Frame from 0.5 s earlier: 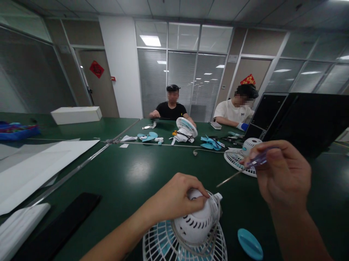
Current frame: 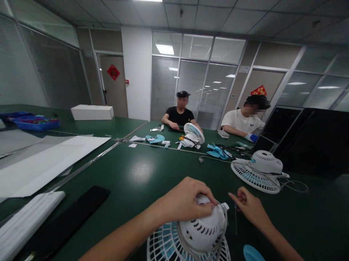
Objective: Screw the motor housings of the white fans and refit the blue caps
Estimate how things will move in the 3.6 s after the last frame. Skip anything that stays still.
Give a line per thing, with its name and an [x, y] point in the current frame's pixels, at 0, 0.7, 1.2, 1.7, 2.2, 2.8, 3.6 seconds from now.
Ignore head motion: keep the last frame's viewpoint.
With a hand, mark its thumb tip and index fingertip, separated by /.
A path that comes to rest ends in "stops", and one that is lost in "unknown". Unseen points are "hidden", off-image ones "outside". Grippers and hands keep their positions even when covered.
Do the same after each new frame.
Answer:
white fan with blue blades: [194, 235] [193, 237] [194, 238] [197, 236] [201, 242] [202, 245] [204, 248]
blue oval cap: [253, 254] [253, 252] [233, 198] [216, 205] [228, 209] [233, 213] [232, 210]
left hand: [209, 208]/[219, 208] [211, 208]/[218, 207] [211, 192]/[215, 185] [211, 210]/[205, 198] [210, 211]/[214, 207] [209, 206]/[224, 221] [214, 212]/[216, 210]
right hand: [227, 192]/[236, 197] [258, 259]/[249, 246] [233, 197]/[228, 188] [210, 208]/[204, 204] [216, 247]/[200, 194] [218, 260]/[194, 185] [211, 252]/[194, 187]

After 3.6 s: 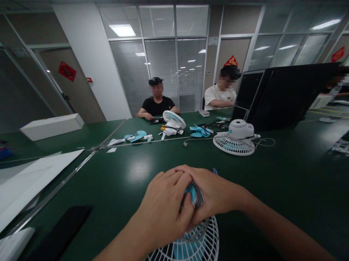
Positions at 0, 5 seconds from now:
white fan with blue blades: [183, 231] [289, 154]
blue oval cap: [191, 193] [285, 218]
left hand: [189, 194]/[192, 191] [175, 176]/[173, 183]
right hand: [189, 231]/[168, 176] [298, 161]/[287, 153]

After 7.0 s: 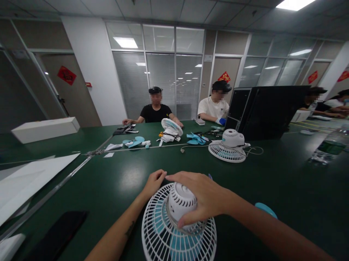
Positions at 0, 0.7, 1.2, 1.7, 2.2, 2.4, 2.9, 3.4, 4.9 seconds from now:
purple-handled screwdriver: [210, 177] [210, 177] [210, 177] [210, 177] [220, 184] [221, 185] [216, 184] [215, 185] [177, 160]
left hand: [167, 173]/[166, 180] [167, 164]/[167, 171] [185, 173]/[184, 178] [187, 177]/[193, 178] [194, 182]/[199, 185] [194, 183]/[198, 188] [192, 189]/[197, 194] [196, 191]/[199, 184] [197, 222]/[196, 186]
right hand: [182, 228]/[168, 179] [186, 171]/[185, 173] [183, 175]/[179, 178] [205, 164]/[207, 167] [211, 183]/[215, 189] [212, 184]/[216, 189] [211, 184]/[216, 189] [209, 180]/[214, 186] [197, 159]/[194, 149]

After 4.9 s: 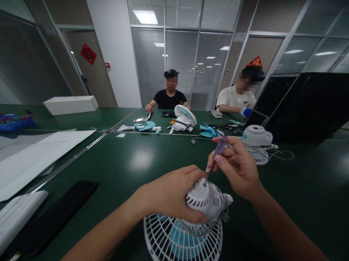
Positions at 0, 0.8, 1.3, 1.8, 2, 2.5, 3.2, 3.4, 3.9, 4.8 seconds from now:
purple-handled screwdriver: [215, 157] hidden [217, 164] [223, 165] [221, 166] [222, 166] [224, 170] [229, 169] [226, 167] [246, 211]
right hand: [216, 155]/[214, 142] [232, 155]/[222, 144] [227, 152]/[221, 139] [222, 154]/[238, 151] [223, 155]/[235, 142] [226, 155]/[231, 147] [231, 161]/[225, 143] [223, 157]/[230, 157] [231, 153]/[235, 153] [241, 211]/[248, 216]

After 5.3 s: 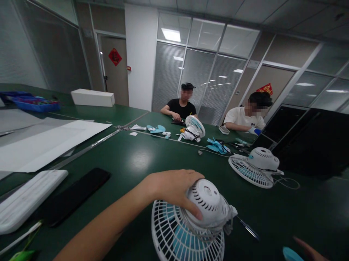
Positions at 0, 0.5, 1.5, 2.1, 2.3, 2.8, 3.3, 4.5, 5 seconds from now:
white fan with blue blades: [194, 222] [193, 223] [195, 221] [198, 223] [197, 223] [199, 224] [197, 222] [200, 222] [200, 219]
blue oval cap: [293, 255] [273, 242] [221, 183] [226, 187] [224, 187] [229, 194] [229, 183] [235, 189] [234, 187]
left hand: [199, 221]/[207, 183] [200, 219]/[207, 184] [201, 219]/[205, 186] [205, 223]/[204, 190] [205, 223]/[203, 188] [203, 229]/[211, 191] [221, 200]/[217, 184] [213, 202]/[227, 190] [218, 196]/[220, 179]

